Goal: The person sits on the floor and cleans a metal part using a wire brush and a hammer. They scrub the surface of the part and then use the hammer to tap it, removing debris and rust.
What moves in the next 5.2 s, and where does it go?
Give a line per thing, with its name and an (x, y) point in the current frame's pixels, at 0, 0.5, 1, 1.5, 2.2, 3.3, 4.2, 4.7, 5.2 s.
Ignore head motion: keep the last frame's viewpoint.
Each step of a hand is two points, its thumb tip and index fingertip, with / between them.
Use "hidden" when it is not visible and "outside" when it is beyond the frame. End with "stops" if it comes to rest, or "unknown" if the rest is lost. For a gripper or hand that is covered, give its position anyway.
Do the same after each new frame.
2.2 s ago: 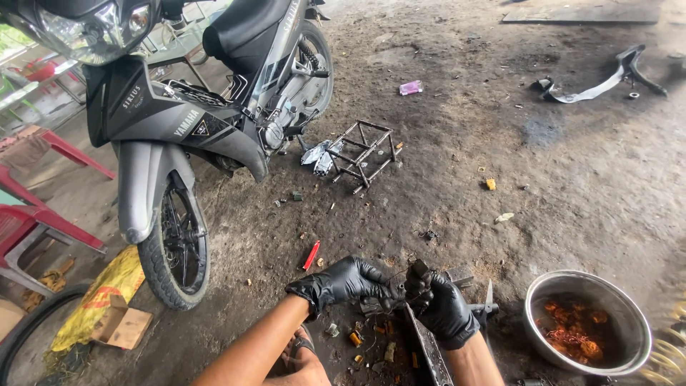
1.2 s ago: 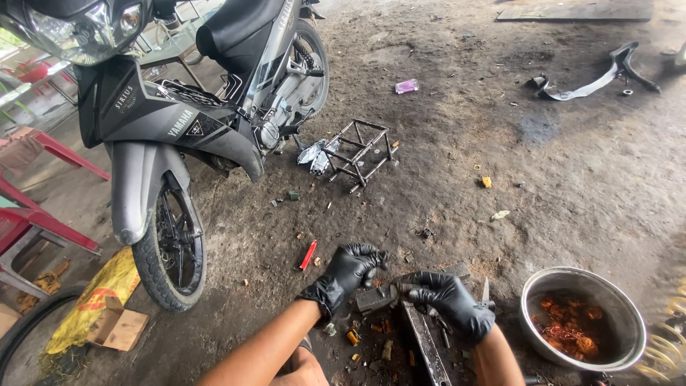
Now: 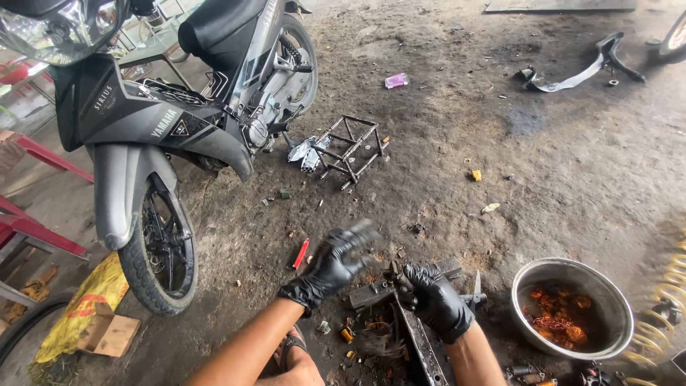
small dark wire-wound metal part: (401, 281) (397, 283) (387, 297) (425, 260) (417, 265) (396, 287) (407, 274) (417, 268) (418, 262)
left hand: (373, 257)/(378, 232) (381, 275)/(384, 271) (356, 243)/(359, 244) (342, 251)/(344, 257) (368, 255)/(377, 256) (358, 233)/(364, 238) (393, 277)/(396, 265) (396, 271)/(399, 264) (384, 276)/(377, 278)
right hand: (408, 269)/(392, 274) (403, 292)/(394, 285) (395, 292)/(387, 300) (436, 254)/(419, 254) (423, 258)/(408, 261) (397, 284)/(389, 282) (411, 266)/(396, 270) (413, 274)/(410, 250) (430, 259)/(418, 249)

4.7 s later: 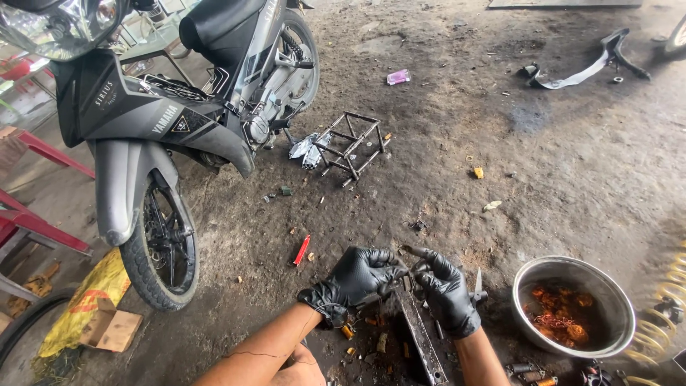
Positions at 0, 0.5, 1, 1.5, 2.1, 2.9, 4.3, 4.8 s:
small dark wire-wound metal part: (419, 268) (420, 262) (440, 246) (388, 295) (402, 281) (386, 286) (400, 273) (408, 268)
left hand: (399, 271)/(401, 264) (386, 276)/(379, 278) (359, 258)/(357, 261) (378, 287)/(390, 274) (365, 273)/(358, 271) (380, 291)/(394, 269) (360, 285)/(378, 253) (381, 279)/(383, 277)
right hand: (415, 275)/(413, 251) (433, 260)/(421, 249) (453, 251)/(440, 243) (387, 294)/(378, 293) (410, 270)/(403, 270) (392, 276)/(381, 273) (413, 262)/(408, 262) (409, 263)/(408, 260)

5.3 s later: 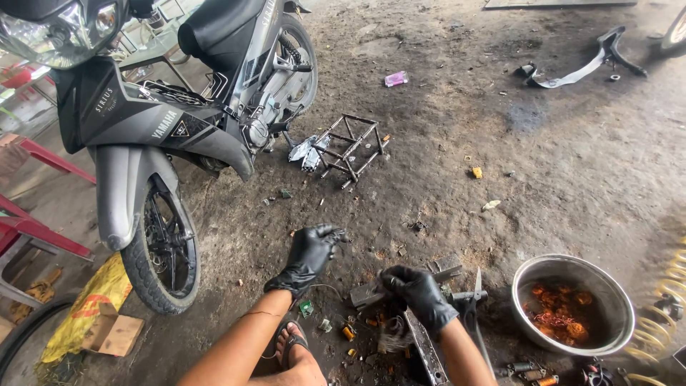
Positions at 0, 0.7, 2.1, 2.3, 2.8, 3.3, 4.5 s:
small dark wire-wound metal part: (385, 283) (488, 234) (408, 252) (411, 261) (414, 258) (413, 267) (424, 254)
left hand: (338, 233)/(341, 230) (360, 251)/(371, 241) (385, 258)/(384, 254) (390, 285)/(390, 277) (375, 300)/(368, 299) (344, 237)/(346, 231) (367, 296)/(369, 293)
right hand: (386, 280)/(381, 276) (503, 239)/(485, 224) (412, 254)/(409, 238) (416, 261)/(407, 246) (416, 258)/(417, 251) (419, 265)/(417, 258) (433, 257)/(431, 245)

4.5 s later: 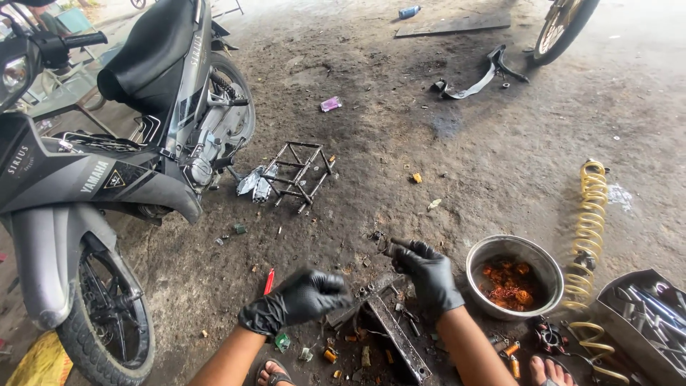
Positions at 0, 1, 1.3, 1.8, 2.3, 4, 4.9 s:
small dark wire-wound metal part: (390, 250) (370, 265) (371, 280) (382, 263) (364, 270) (365, 285) (391, 258)
left hand: (348, 299)/(348, 296) (353, 273)/(355, 269) (346, 266)/(341, 264) (326, 271)/(317, 279) (351, 281)/(356, 268) (354, 288)/(359, 284) (328, 300)/(326, 294)
right hand: (398, 250)/(394, 241) (375, 265)/(374, 255) (375, 276)/(369, 275) (391, 256)/(381, 254) (370, 281)/(362, 272) (370, 299)/(361, 292) (394, 254)/(386, 247)

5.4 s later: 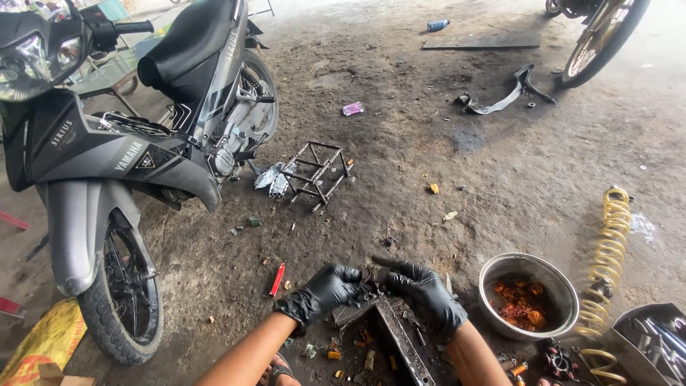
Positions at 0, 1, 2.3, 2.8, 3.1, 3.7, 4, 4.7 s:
small dark wire-wound metal part: (375, 274) (397, 259) (384, 291) (377, 274) (387, 264) (394, 264) (379, 281) (392, 280)
left hand: (369, 291)/(370, 288) (338, 264)/(345, 260) (333, 250)/(335, 252) (366, 281)/(367, 249) (370, 299)/(367, 296) (337, 285)/(338, 282) (360, 281)/(375, 254) (338, 250)/(341, 247)
right hand: (387, 275)/(376, 262) (405, 261)/(404, 254) (392, 282)/(383, 280) (391, 272)/(383, 261) (399, 265)/(394, 253) (410, 265)/(398, 257) (389, 277)/(379, 271) (390, 275)/(384, 269)

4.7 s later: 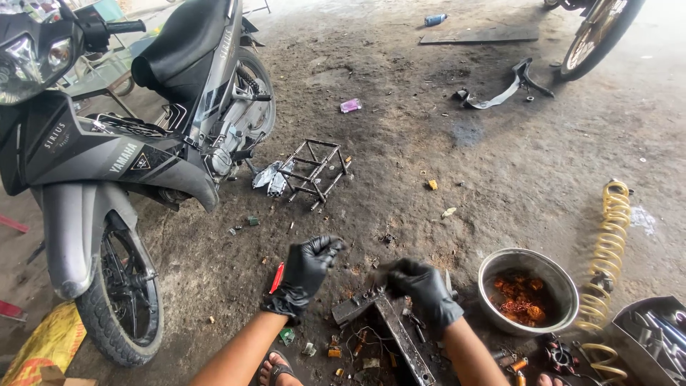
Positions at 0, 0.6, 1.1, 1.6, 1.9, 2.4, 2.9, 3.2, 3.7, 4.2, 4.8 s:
small dark wire-wound metal part: (392, 278) (379, 273) (387, 268) (387, 274) (405, 266) (378, 286) (391, 279) (402, 252) (381, 261) (381, 266) (399, 257)
left hand: (339, 248)/(342, 245) (355, 298)/(369, 274) (361, 289)/(365, 296) (327, 257)/(338, 263) (319, 279)/(316, 287) (366, 273)/(366, 269) (326, 254)/(335, 252) (329, 271)/(334, 280) (365, 280)/(364, 255) (362, 299)/(360, 298) (345, 274)/(346, 275)
right hand: (390, 273)/(384, 267) (394, 270)/(386, 261) (399, 266)/(394, 258) (396, 269)/(391, 264) (406, 260)/(398, 250) (387, 275)/(379, 268) (399, 267)/(389, 262) (418, 251)/(413, 241) (394, 268)/(395, 251) (396, 267)/(395, 255) (412, 259)/(411, 252)

